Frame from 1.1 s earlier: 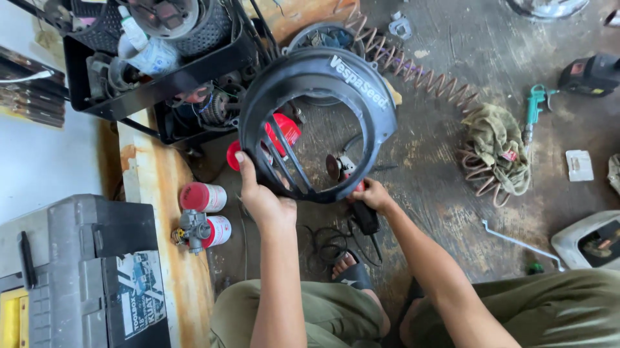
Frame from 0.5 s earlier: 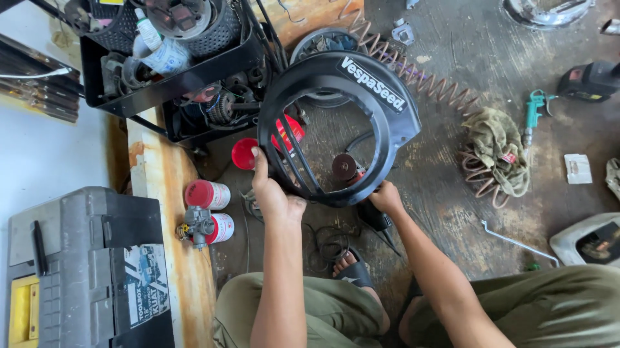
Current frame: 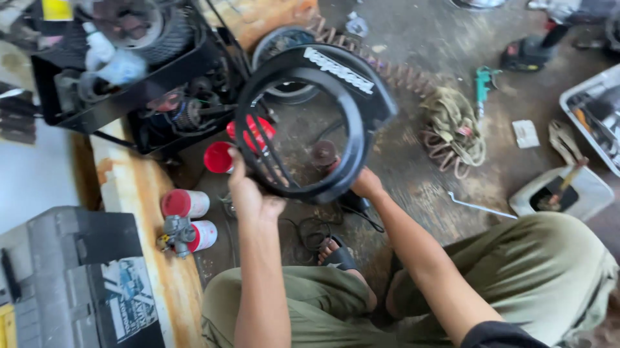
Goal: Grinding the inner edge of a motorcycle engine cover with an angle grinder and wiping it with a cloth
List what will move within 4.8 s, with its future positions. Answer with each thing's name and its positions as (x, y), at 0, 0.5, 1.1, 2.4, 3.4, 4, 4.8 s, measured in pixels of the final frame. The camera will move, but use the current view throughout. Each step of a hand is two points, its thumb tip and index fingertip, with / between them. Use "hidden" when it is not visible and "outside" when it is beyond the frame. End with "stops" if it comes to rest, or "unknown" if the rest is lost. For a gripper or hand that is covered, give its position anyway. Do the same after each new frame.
black Vespaseed engine cover: (313, 122) (316, 128) (322, 131) (334, 144) (346, 157) (366, 174) (364, 150)
dirty olive cloth: (455, 124) (455, 124) (517, 58) (538, 127) (482, 183) (457, 195) (381, 265)
left hand: (225, 138)/(254, 156) (239, 140)/(263, 150) (251, 144)/(262, 135) (244, 161)/(268, 155) (276, 178)/(282, 193) (315, 172)/(319, 197) (279, 175)/(300, 182)
right hand: (347, 185)/(354, 183) (405, 126)/(424, 118) (548, 69)/(534, 64) (564, 102)/(572, 79) (397, 172)/(439, 140) (409, 180)/(401, 145) (368, 159)/(360, 143)

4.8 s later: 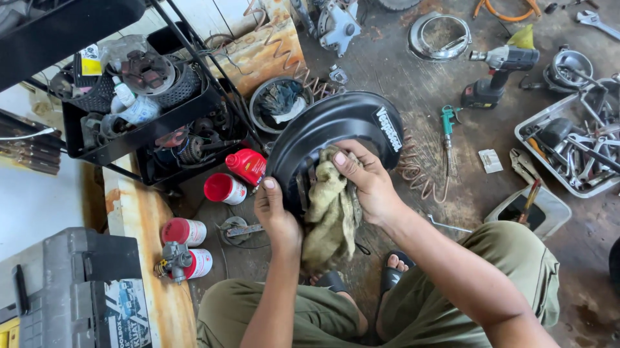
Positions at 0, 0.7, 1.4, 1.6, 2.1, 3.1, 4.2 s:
black Vespaseed engine cover: (332, 153) (345, 156) (343, 156) (334, 152) (347, 153) (360, 159) (358, 156)
dirty olive cloth: (330, 213) (337, 208) (340, 205) (340, 203) stops
left hand: (263, 176)/(282, 183) (271, 182)/(290, 176) (273, 186)/(289, 176) (273, 191)/(288, 196) (273, 184)/(292, 170) (275, 184)/(298, 187) (277, 177)/(303, 186)
right hand: (333, 156)/(326, 145) (337, 158)/(336, 155) (342, 155)/(339, 154) (346, 151)/(342, 155) (346, 155)/(341, 151) (338, 161)/(345, 145) (337, 158)/(339, 150)

